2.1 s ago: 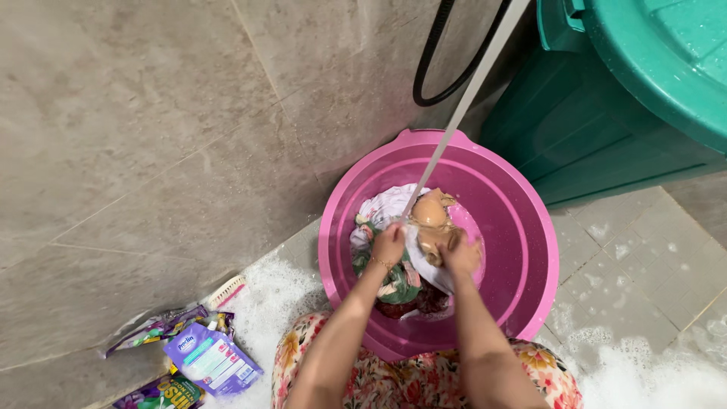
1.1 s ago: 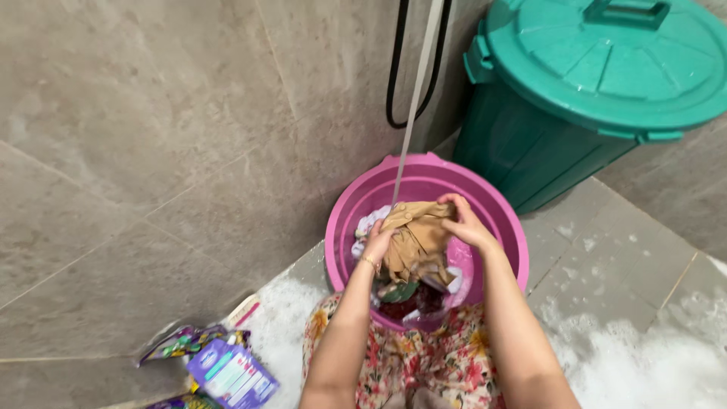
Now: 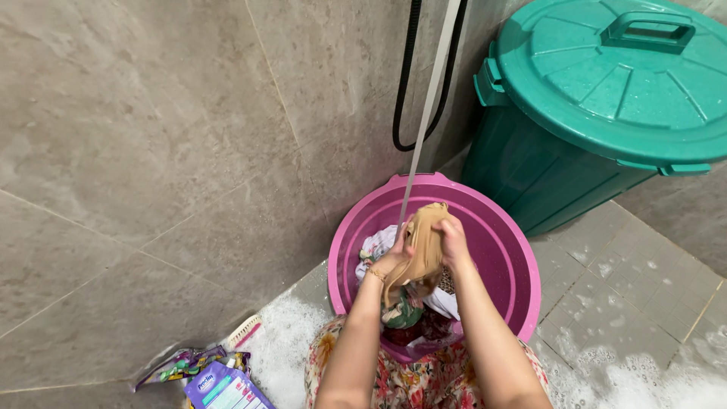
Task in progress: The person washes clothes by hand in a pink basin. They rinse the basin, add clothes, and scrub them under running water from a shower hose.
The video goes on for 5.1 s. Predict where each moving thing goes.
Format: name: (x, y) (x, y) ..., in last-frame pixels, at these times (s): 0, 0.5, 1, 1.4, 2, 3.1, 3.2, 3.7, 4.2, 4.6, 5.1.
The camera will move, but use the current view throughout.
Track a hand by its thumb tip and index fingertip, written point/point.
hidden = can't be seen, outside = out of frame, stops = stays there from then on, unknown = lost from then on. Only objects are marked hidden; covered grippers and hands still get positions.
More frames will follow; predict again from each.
tan garment: (423, 244) (406, 234) (403, 250) (403, 252) (406, 248) (396, 225) (393, 226) (395, 218) (451, 241) (463, 273) (463, 273)
green patterned garment: (401, 310) (401, 310) (401, 310) (401, 310) (401, 310) (401, 310) (401, 310) (401, 310) (401, 310) (396, 292) (434, 260)
left hand: (412, 250)/(412, 220) (412, 232)/(410, 225) (420, 257)/(421, 252) (424, 261)/(418, 246) (416, 263)/(422, 248) (410, 225)/(405, 219) (410, 227)/(403, 216) (405, 225)/(394, 216) (408, 238)/(398, 235) (396, 243)/(391, 238) (425, 251)/(424, 222)
right hand: (436, 225)/(426, 216) (412, 217)/(421, 206) (399, 240)/(402, 213) (399, 240)/(397, 230) (411, 232)/(405, 208) (408, 244)/(399, 241) (404, 253)/(398, 246) (389, 251)/(394, 248) (441, 255)/(462, 246) (401, 311)/(413, 294) (451, 247)/(443, 235)

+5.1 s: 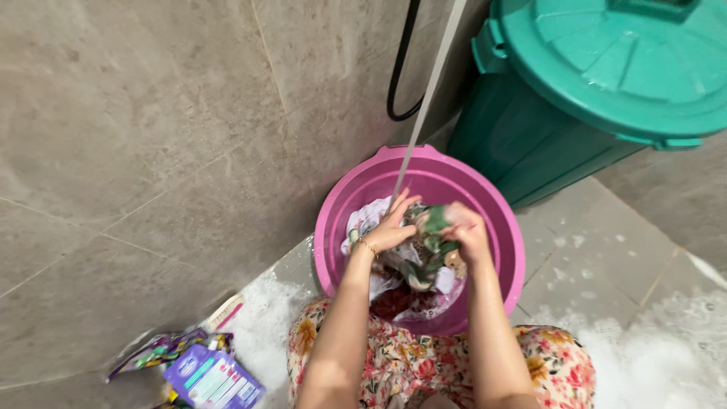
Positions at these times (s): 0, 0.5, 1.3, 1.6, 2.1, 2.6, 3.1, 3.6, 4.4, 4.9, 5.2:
green patterned garment: (428, 241) (441, 226) (426, 226) (421, 234) (416, 223) (431, 252) (572, 228) (425, 289) (406, 260) (402, 252) (408, 250)
left hand: (419, 233)/(418, 202) (418, 204)/(413, 195) (405, 197)/(410, 195) (400, 198)/(416, 212) (405, 193)/(416, 198) (436, 194)/(437, 202) (410, 38)/(412, 48) (359, 200)/(352, 199) (396, 217)/(390, 205) (396, 214)/(391, 205) (402, 208)/(397, 200)
right hand: (448, 228)/(439, 216) (483, 211)/(477, 211) (445, 211)/(434, 216) (423, 210)/(421, 219) (412, 222)/(404, 226) (437, 225)/(436, 214) (643, 115)/(655, 95) (466, 241)/(469, 235) (423, 165)/(419, 158) outside (523, 16)/outside

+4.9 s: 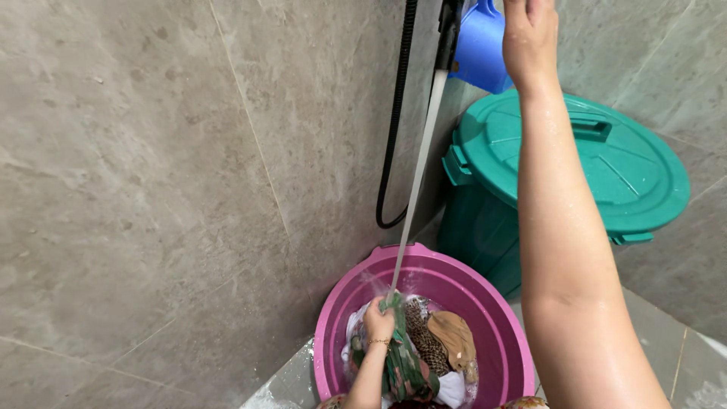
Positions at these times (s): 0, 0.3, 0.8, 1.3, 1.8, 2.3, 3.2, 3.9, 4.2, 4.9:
green patterned garment: (400, 350) (405, 348) (432, 323) (477, 318) (447, 334) (430, 351) (425, 337) (425, 345) (425, 345) (432, 355)
left hand: (392, 307)/(386, 299) (397, 302)/(391, 294) (432, 329)/(402, 288) (450, 394)/(444, 375) (421, 345)/(404, 293) (438, 365)/(425, 302) (417, 331)/(401, 295) (422, 343)/(418, 306) (426, 348)/(419, 305) (455, 374)/(445, 322)
right hand: outside (467, 147)/(475, 126) (445, 309)/(441, 301) (513, 311)/(503, 303) (494, 312)/(501, 308) (437, 370)/(424, 327) (433, 347)/(435, 323) (432, 348)/(426, 318) (435, 344)/(428, 317) (448, 327)/(442, 308)

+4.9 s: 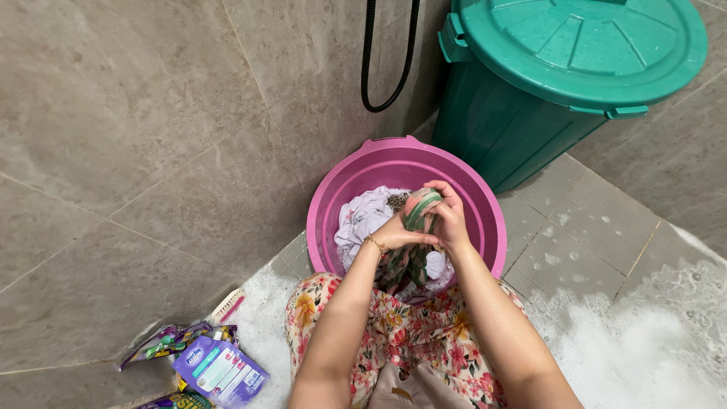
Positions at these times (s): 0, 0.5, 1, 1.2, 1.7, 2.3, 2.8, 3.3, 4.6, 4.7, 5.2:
green patterned garment: (415, 227) (412, 226) (417, 244) (414, 245) (415, 246) (415, 232) (413, 227) (397, 213) (422, 198) (432, 192) (433, 198)
left hand: (434, 242)/(430, 201) (432, 235)/(431, 216) (433, 250)/(436, 246) (435, 239)/(434, 233) (428, 214)/(422, 225) (430, 237)/(431, 234) (429, 219)/(426, 226) (412, 197)/(409, 198) (402, 175)/(414, 163) (401, 182)/(422, 176) (440, 226)/(443, 205)
right hand: (432, 201)/(427, 185) (427, 201)/(423, 179) (410, 218)/(408, 204) (408, 204)/(413, 197) (410, 193)/(417, 187) (407, 197)/(402, 182) (405, 187)/(410, 189) (408, 199)/(422, 178) (409, 205)/(409, 197) (423, 191)/(424, 188) (427, 176)/(429, 169)

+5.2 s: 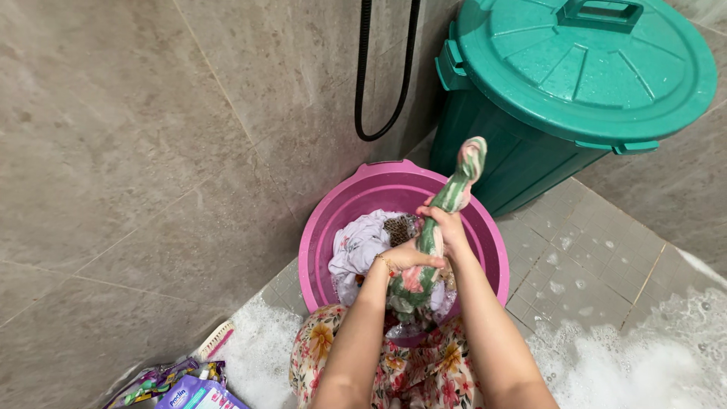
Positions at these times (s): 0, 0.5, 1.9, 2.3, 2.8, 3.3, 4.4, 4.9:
green patterned garment: (432, 233) (416, 222) (394, 210) (387, 202) (411, 215) (421, 208) (399, 210) (415, 211)
left hand: (440, 264)/(443, 238) (427, 258)/(420, 254) (420, 222)/(415, 221) (410, 223)/(399, 214) (400, 229)/(405, 217) (429, 258)/(430, 245) (422, 225)/(420, 219) (427, 237)/(427, 225)
right hand: (425, 211)/(427, 203) (407, 219)/(419, 209) (396, 250)/(399, 231) (387, 241)/(395, 236) (405, 233)/(400, 214) (404, 218)/(410, 215) (428, 233)/(411, 230) (408, 260)/(407, 241)

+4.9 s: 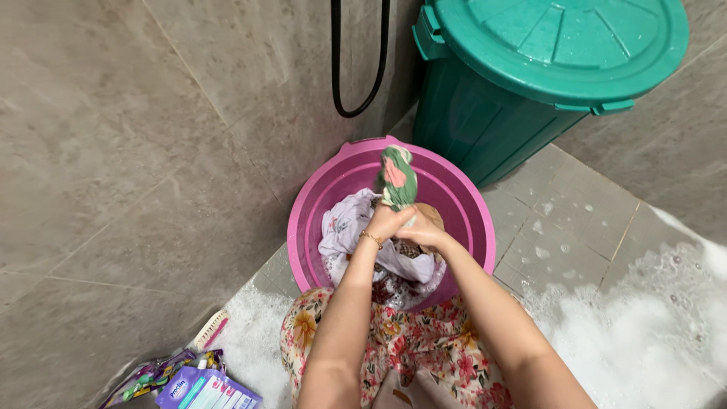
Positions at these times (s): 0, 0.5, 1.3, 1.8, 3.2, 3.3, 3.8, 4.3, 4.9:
green patterned garment: (398, 184) (388, 179) (421, 182) (413, 181) (401, 186) (401, 186) (418, 195) (453, 164) (382, 204)
left hand: (411, 209)/(411, 197) (405, 204)/(402, 194) (416, 229)/(412, 206) (409, 199)/(406, 178) (387, 189)/(395, 178) (383, 188)/(394, 179) (368, 186)/(373, 182) (385, 201)/(377, 184) (329, 237)/(323, 218)
right hand: (393, 233)/(392, 215) (383, 229)/(386, 217) (445, 172)/(418, 174) (415, 199)/(420, 178) (414, 201)/(405, 175) (417, 199)/(406, 175) (488, 170)/(473, 172) (499, 167)/(514, 161) (395, 272)/(389, 250)

